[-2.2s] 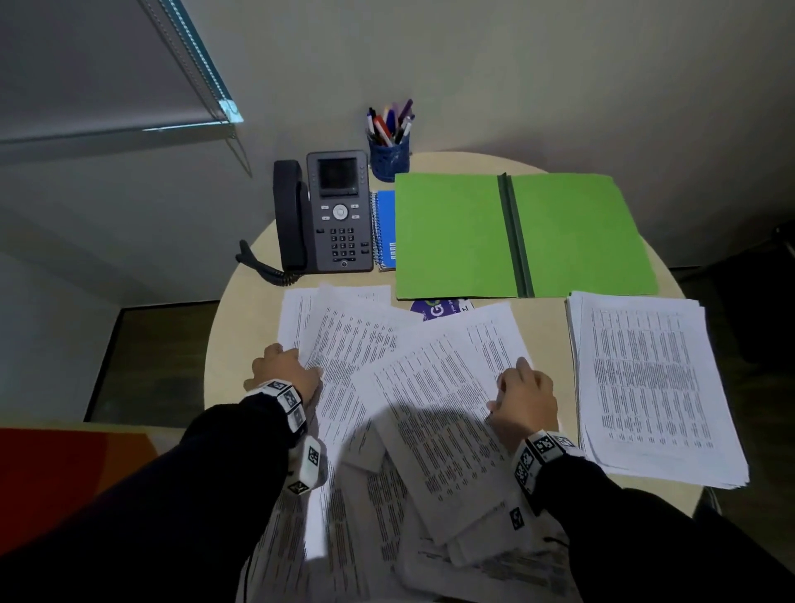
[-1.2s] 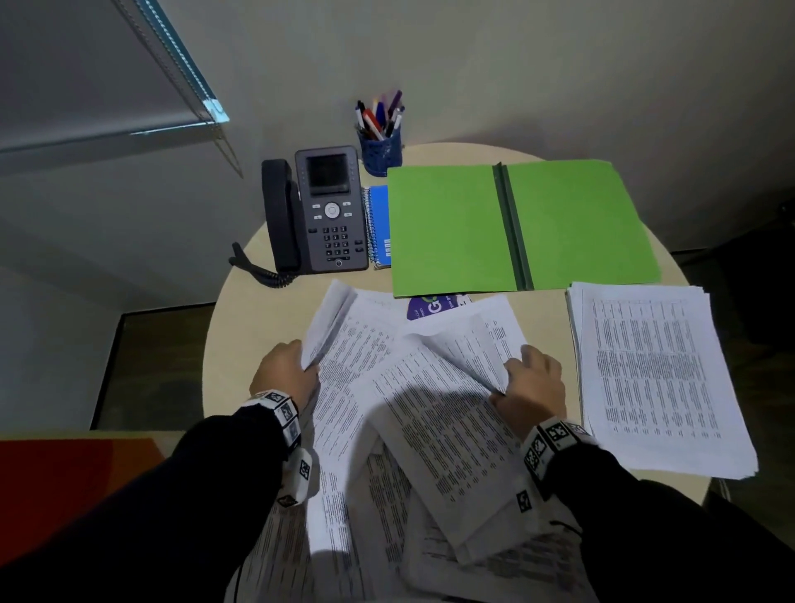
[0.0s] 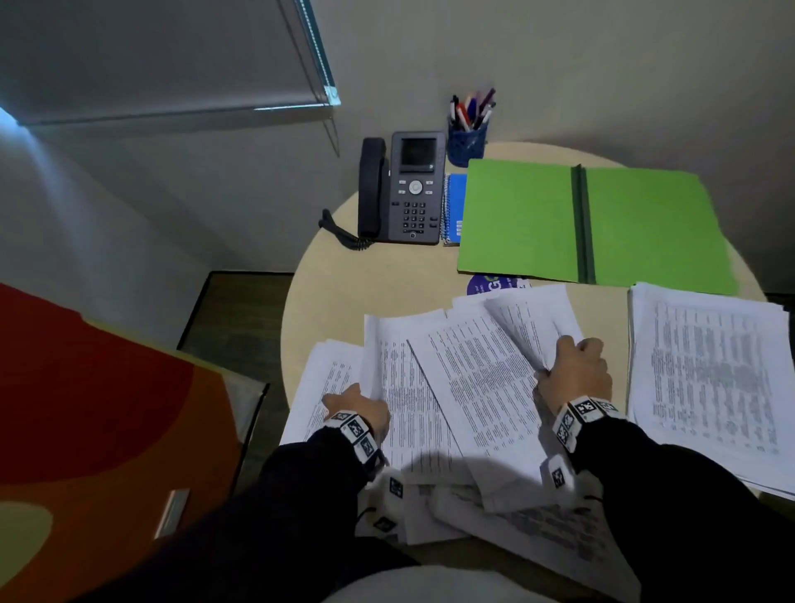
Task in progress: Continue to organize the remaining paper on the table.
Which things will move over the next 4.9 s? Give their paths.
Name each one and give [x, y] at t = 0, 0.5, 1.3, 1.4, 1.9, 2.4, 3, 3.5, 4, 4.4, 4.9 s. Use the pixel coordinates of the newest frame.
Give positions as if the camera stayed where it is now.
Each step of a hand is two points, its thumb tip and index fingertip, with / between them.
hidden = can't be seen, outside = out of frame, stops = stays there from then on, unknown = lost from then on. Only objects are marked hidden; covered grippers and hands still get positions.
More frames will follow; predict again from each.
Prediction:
sheaf of printed papers: [457, 392] [487, 389] [487, 399] [488, 399] [488, 401] [487, 406] [469, 381] [476, 378] [475, 380] [477, 380] [470, 372]
left hand: [375, 403]/[356, 388] [322, 371]/[310, 359] [424, 411]/[415, 389] [421, 416]/[417, 395] [426, 412]/[422, 405] [433, 412]/[435, 407] [390, 357]/[390, 350] [402, 364]/[399, 350] [404, 367]/[403, 358] [402, 365]/[403, 355] [397, 366]/[394, 371]
right hand: [542, 383]/[563, 360] [576, 381]/[590, 383] [544, 377]/[560, 355] [546, 379]/[561, 356] [549, 382]/[557, 357] [545, 384]/[555, 359] [547, 377]/[562, 352] [551, 381]/[559, 351] [549, 381]/[553, 353] [550, 383]/[553, 355] [550, 376]/[551, 349]

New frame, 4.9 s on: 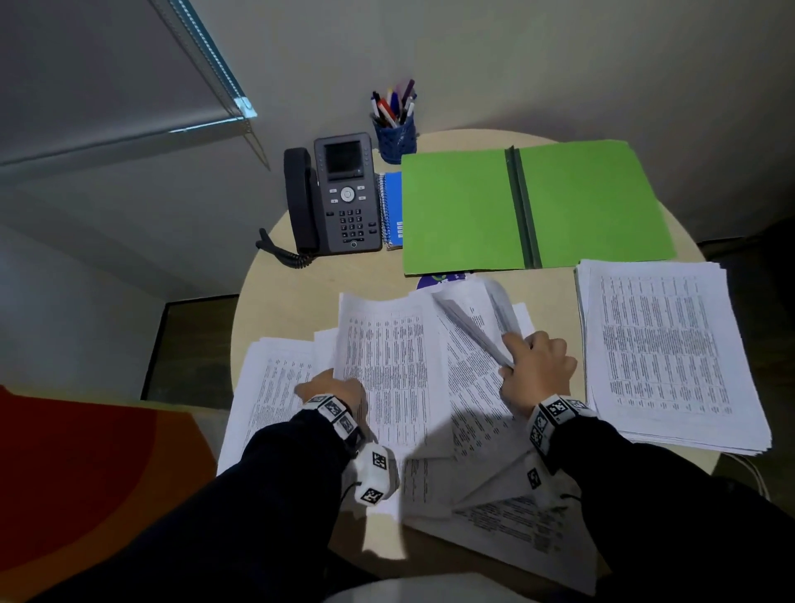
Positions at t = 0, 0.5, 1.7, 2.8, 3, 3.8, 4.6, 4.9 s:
sheaf of printed papers: [429, 379] [430, 378] [407, 403] [393, 408] [402, 412] [472, 343] [403, 371] [384, 321]
left hand: [353, 385]/[351, 391] [348, 392]/[351, 388] [238, 381]/[238, 374] [288, 406]/[288, 390] [311, 409]/[308, 398] [314, 404]/[311, 396] [359, 369]/[347, 350] [328, 346]/[317, 346]
right hand: [508, 370]/[505, 342] [508, 375]/[504, 347] [500, 394]/[503, 377] [524, 397]/[516, 383] [537, 392]/[541, 374] [581, 306]/[572, 296] [460, 379]/[446, 357] [459, 332]/[451, 308]

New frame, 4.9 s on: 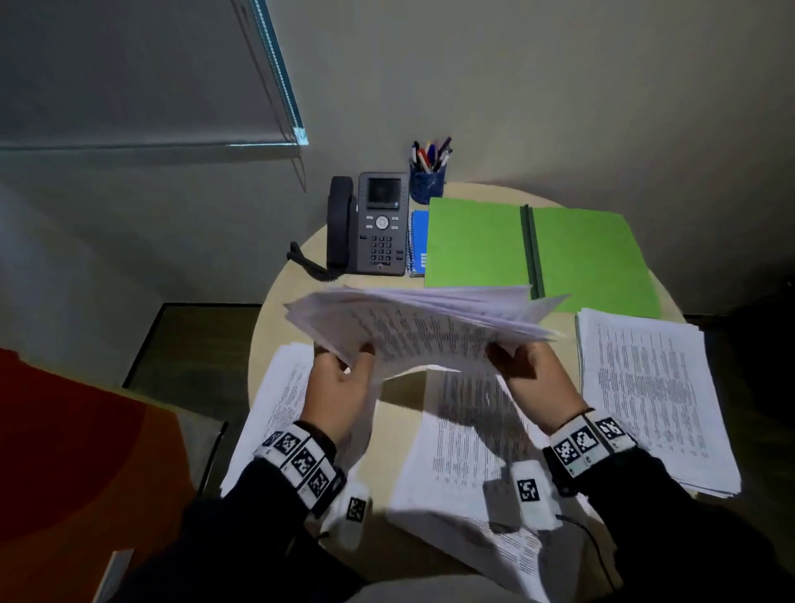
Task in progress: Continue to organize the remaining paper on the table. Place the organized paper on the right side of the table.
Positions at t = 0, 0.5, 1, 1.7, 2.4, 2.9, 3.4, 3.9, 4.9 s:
sheaf of printed papers: [422, 329] [429, 345] [428, 348] [440, 362] [447, 359] [474, 332] [646, 377] [642, 394] [637, 390]
left hand: [371, 345]/[357, 345] [388, 354]/[360, 322] [385, 360]/[368, 342] [390, 382]/[381, 360] [393, 381]/[388, 370] [428, 351]/[426, 336] [603, 374]/[586, 366] [607, 405]/[587, 398] [602, 415]/[580, 370]
right hand: [486, 347]/[481, 326] [479, 361]/[483, 336] [482, 375]/[473, 343] [491, 394]/[477, 367] [493, 395]/[479, 381] [552, 388]/[540, 368] [742, 437]/[729, 409] [740, 459]/[715, 422] [724, 459]/[706, 434]

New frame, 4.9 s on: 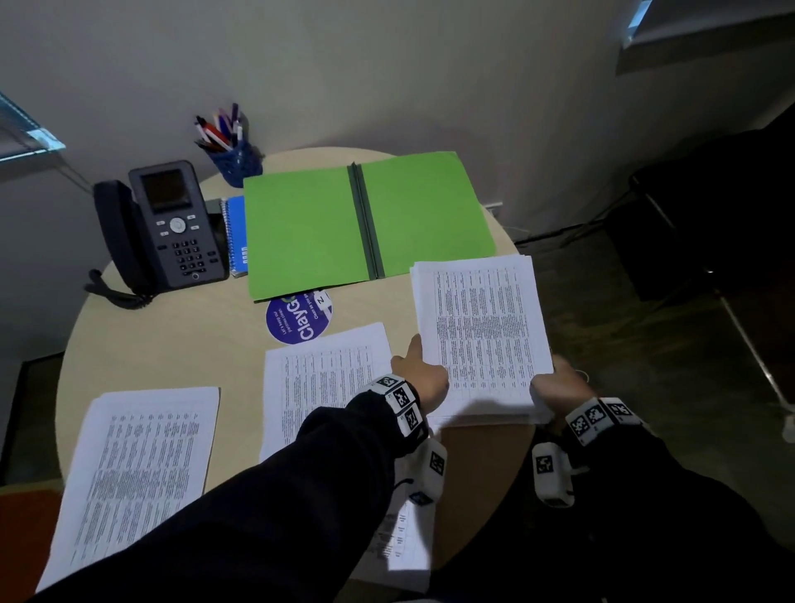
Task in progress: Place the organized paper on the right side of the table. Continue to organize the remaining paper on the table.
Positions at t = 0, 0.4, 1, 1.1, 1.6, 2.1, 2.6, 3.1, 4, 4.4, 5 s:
thin stack of printed sheets: [134, 479] [134, 479] [134, 479] [134, 479] [134, 479] [167, 475] [221, 449] [206, 461] [240, 468] [238, 466] [225, 461]
loose printed sheets: [325, 385] [325, 385] [325, 385] [325, 385] [325, 385] [307, 449] [301, 442] [307, 438] [308, 447] [299, 447] [293, 437]
left hand: [433, 379]/[418, 333] [436, 375]/[426, 367] [430, 354]/[422, 333] [432, 357]/[425, 322] [395, 339]/[389, 328] [162, 469]/[124, 433] [212, 443]/[162, 419] [199, 457]/[126, 438] [178, 461]/[166, 456] [174, 465]/[165, 460] [172, 460]/[136, 455]
right hand: [549, 386]/[538, 363] [550, 390]/[536, 377] [537, 376]/[531, 338] [538, 376]/[533, 337] [523, 362]/[546, 331] [344, 413]/[366, 361] [339, 418]/[356, 368] [340, 417]/[364, 359] [349, 410]/[365, 391] [351, 411]/[352, 385] [350, 397]/[375, 340]

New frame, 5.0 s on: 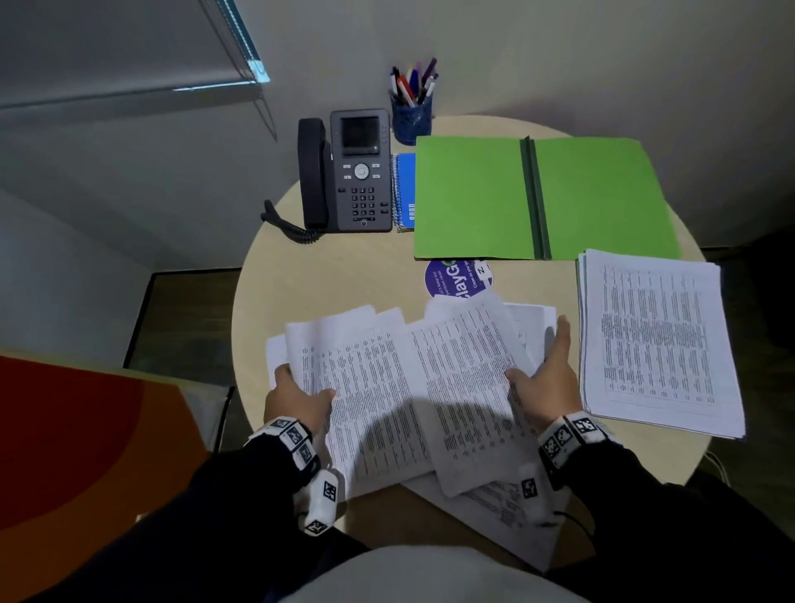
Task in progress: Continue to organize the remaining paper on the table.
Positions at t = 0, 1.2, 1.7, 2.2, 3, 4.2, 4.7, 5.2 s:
thin stack of printed sheets: [358, 400] [368, 411] [364, 407] [351, 397] [369, 418] [400, 461] [476, 490] [361, 399]
loose printed sheets: [475, 395] [473, 410] [469, 411] [469, 404] [481, 384] [489, 404] [488, 365] [490, 399]
left hand: [333, 387]/[300, 375] [334, 394]/[282, 370] [334, 401]/[294, 374] [304, 388]/[305, 392] [328, 403]/[323, 404] [384, 451]/[376, 457] [399, 464]/[400, 458] [310, 367]/[299, 352]
right hand: [514, 371]/[553, 321] [516, 376]/[516, 355] [518, 387]/[513, 356] [513, 375]/[544, 344] [506, 355]/[544, 317] [511, 346]/[513, 330] [522, 353]/[514, 335] [524, 356]/[519, 332]

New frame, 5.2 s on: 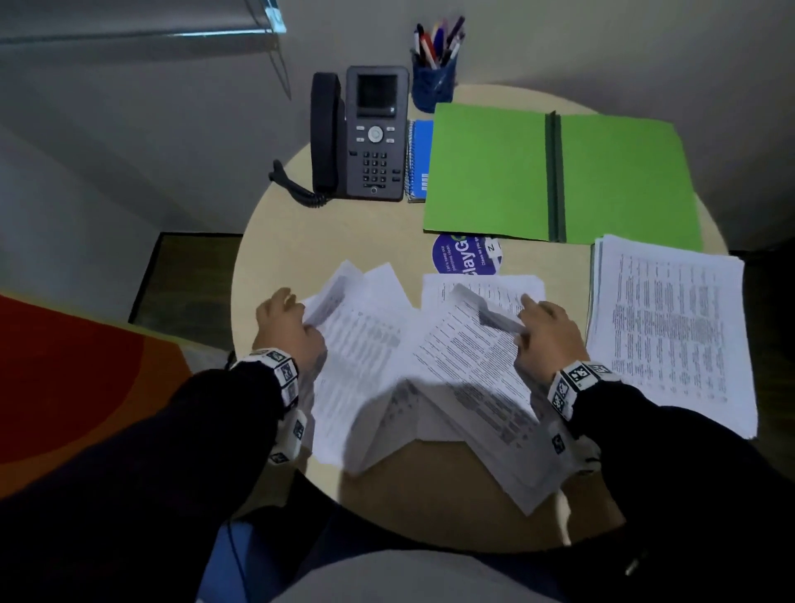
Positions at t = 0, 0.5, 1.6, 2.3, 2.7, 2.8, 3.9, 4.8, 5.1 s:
thin stack of printed sheets: [355, 367] [363, 380] [364, 388] [367, 380] [393, 393] [394, 392] [395, 382] stops
loose printed sheets: [487, 379] [482, 381] [479, 381] [506, 368] [487, 398] [489, 396] [508, 369] [502, 371] [506, 377]
left hand: [307, 332]/[298, 316] [323, 357]/[316, 349] [312, 356]/[303, 357] [318, 348]/[311, 343] [341, 365]/[328, 353] [341, 366]/[328, 351] [352, 355]/[336, 356] [350, 365]/[312, 336] [351, 358]/[322, 367]
right hand: [527, 338]/[524, 314] [523, 358]/[519, 336] [519, 342]/[517, 323] [538, 334]/[540, 319] [509, 355]/[509, 340] [511, 359]/[508, 339] [547, 336]/[550, 327] [545, 341]/[549, 325] [542, 340]/[548, 328]

